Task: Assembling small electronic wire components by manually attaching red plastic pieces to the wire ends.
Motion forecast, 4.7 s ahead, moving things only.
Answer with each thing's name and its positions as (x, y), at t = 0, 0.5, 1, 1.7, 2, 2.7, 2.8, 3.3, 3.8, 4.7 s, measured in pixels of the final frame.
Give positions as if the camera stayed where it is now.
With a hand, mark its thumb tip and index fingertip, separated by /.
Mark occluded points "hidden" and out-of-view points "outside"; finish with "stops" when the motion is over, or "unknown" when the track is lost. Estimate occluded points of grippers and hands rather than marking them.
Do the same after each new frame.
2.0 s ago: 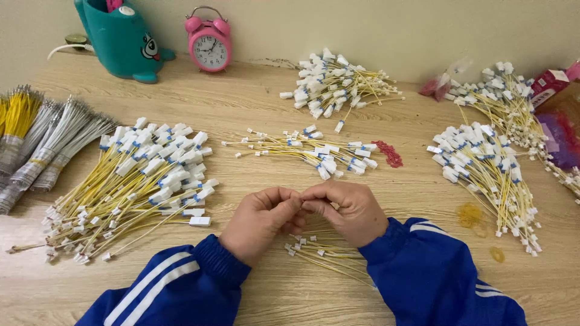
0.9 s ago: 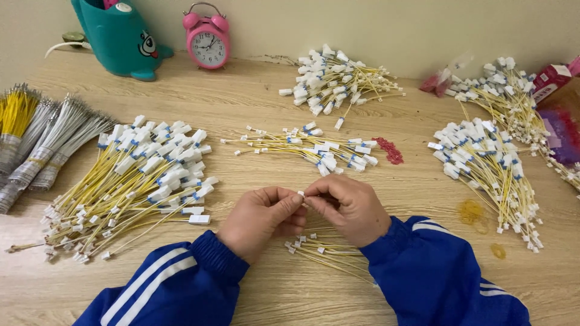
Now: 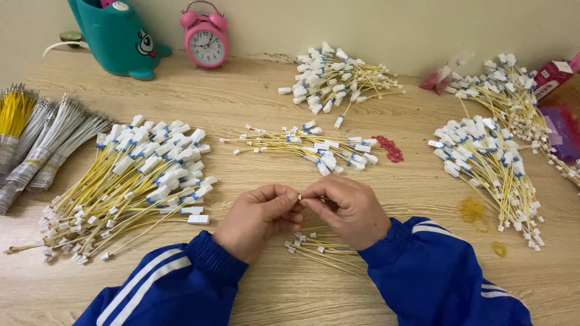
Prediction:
yellow wire with white connectors: (301, 197) (299, 195) (302, 199) (336, 226) stops
yellow wire with white connectors: hidden hidden hidden hidden (279, 138) (303, 127) (313, 117) (323, 108) (293, 161) (329, 167)
left hand: (296, 191)/(299, 199) (294, 190)/(298, 198) (296, 194)/(299, 203) (303, 204)/(300, 198) (301, 201)/(302, 200) (297, 193)/(299, 189) (298, 194)/(300, 189) (297, 197)/(300, 190) (268, 163)/(274, 158) (282, 177)/(251, 129)
right hand: (304, 197)/(302, 197) (306, 195)/(301, 190) (306, 200)/(302, 193) (321, 148)/(317, 148) (290, 140)/(290, 137) (309, 129)/(306, 129) (312, 123)/(309, 120) (325, 102)/(320, 100) (297, 156)/(293, 157) (333, 163)/(328, 157)

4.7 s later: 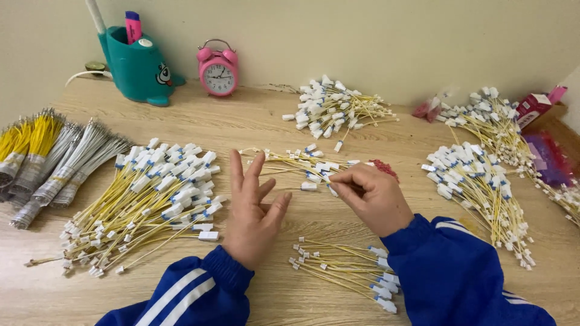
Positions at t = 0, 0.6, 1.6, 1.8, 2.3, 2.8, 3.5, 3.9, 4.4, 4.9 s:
yellow wire with white connectors: (332, 188) (323, 210) (335, 219) (334, 219) (337, 221) (313, 220) (308, 219) (306, 217) (309, 223) (313, 233)
left hand: (289, 197)/(262, 153) (300, 212)/(304, 209) (299, 218)/(303, 214) (299, 218)/(303, 213) (302, 219)/(307, 214) (308, 216)/(312, 218) (303, 211)/(305, 212) (299, 207)/(301, 211) (305, 214)/(304, 220) (307, 224)/(310, 224)
right hand: (335, 184)/(331, 179) (337, 215)/(336, 208) (377, 191)/(367, 188) (362, 191)/(359, 185) (366, 184)/(367, 188) (315, 208)/(316, 213) (310, 213)/(308, 208) (310, 212)/(308, 207) (312, 218)/(309, 210) (314, 217)/(309, 212)

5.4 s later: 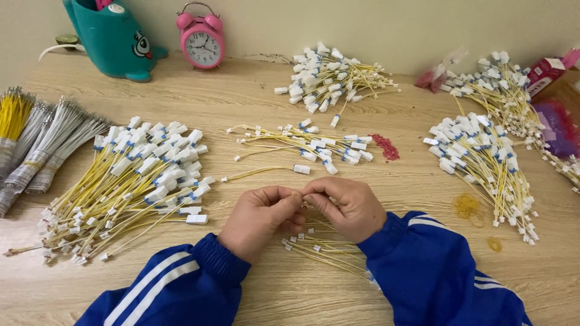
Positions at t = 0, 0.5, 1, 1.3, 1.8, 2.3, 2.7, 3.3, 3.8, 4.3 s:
right hand: (308, 191)/(301, 191) (304, 188)/(302, 194) (306, 191)/(302, 192) (308, 195)/(304, 189) (305, 197)/(300, 189) (305, 197)/(302, 190) (305, 196)/(300, 191) (310, 196)/(304, 194) (305, 203)/(299, 199) (306, 199)/(297, 196)

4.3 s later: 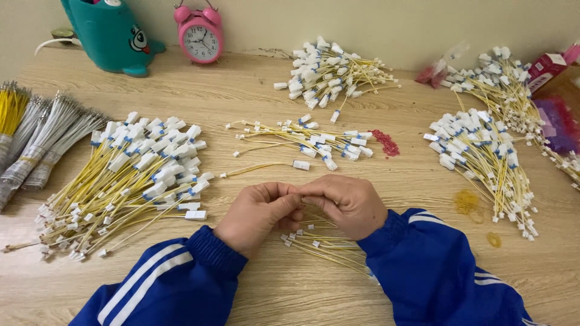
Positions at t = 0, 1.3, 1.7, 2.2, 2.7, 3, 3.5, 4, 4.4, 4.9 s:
yellow wire with white connectors: (303, 203) (302, 202) (303, 199) (330, 220) stops
yellow wire with white connectors: (264, 165) (264, 165) (264, 165) (264, 165) (273, 167) (313, 168) (324, 181) (330, 183) (330, 189) (329, 191)
left hand: (303, 199)/(302, 200) (299, 197)/(297, 184) (299, 198)/(297, 185) (309, 210)/(313, 196) (303, 205)/(307, 205) (282, 186)/(274, 171) (277, 183)/(289, 173) (284, 185)/(289, 180) (284, 187)/(287, 182) (284, 186)/(287, 187)
right hand: (306, 195)/(296, 192) (305, 198)/(298, 196) (310, 199)/(305, 194) (319, 199)/(322, 204) (298, 169)/(301, 168) (352, 181)/(348, 167) (362, 188)/(356, 181) (368, 187)/(365, 182) (363, 199)/(360, 191) (361, 199)/(354, 196)

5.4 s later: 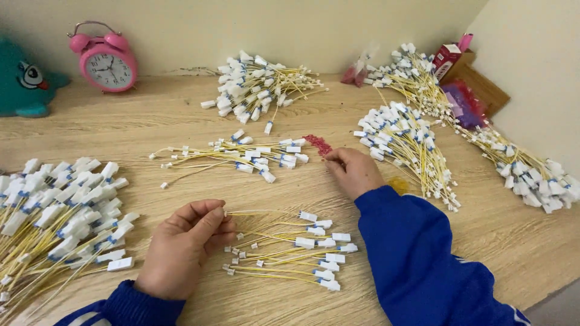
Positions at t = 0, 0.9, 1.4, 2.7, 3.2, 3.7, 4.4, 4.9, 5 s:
yellow wire with white connectors: (267, 212) (270, 211) (271, 213) (232, 218) (231, 215) (232, 216) (231, 221) (235, 221) (236, 220)
left hand: (219, 213)/(220, 206) (223, 213)/(225, 208) (225, 213)/(227, 208) (228, 208)/(230, 202) (229, 210)/(227, 200) (231, 212)/(229, 200) (229, 214)/(230, 201) (235, 217)/(235, 201) (235, 217)/(235, 199)
right hand: (329, 162)/(327, 160) (328, 154)/(327, 161) (299, 177)/(294, 172) (239, 223)/(238, 209) (239, 213)/(233, 209) (237, 217)/(233, 211) (233, 220)/(234, 216) (238, 223)/(237, 215) (237, 225)/(236, 217)

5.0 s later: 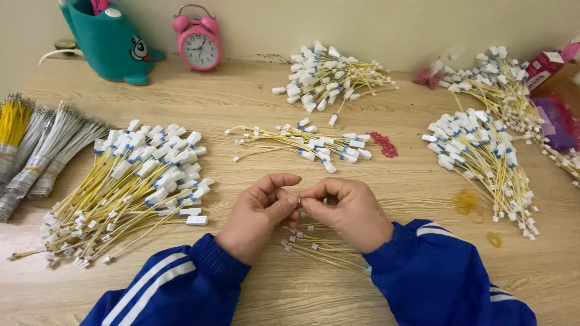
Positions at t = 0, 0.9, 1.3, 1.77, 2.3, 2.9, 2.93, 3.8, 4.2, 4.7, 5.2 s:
yellow wire with white connectors: (301, 200) (335, 218) stops
yellow wire with white connectors: hidden hidden (298, 139) (320, 139) (308, 145) (314, 117) (314, 121) (319, 177) (323, 188) (322, 195) (322, 196)
left hand: (296, 198)/(298, 181) (297, 201)/(301, 203) (298, 202)/(300, 204) (298, 204)/(301, 205) (300, 204)/(303, 207) (297, 203)/(301, 202) (294, 200)/(298, 197) (282, 184)/(286, 175) (286, 189)/(289, 180) (282, 194)/(287, 187) (282, 196)/(287, 189)
right hand: (300, 205)/(299, 198) (311, 140)/(311, 140) (302, 140)/(305, 135) (348, 138)/(345, 134) (313, 166)/(328, 159) (329, 122)/(330, 126) (328, 127)/(329, 131) (355, 181)/(349, 176) (349, 189)/(350, 188) (390, 167)/(384, 159) (409, 161)/(401, 157)

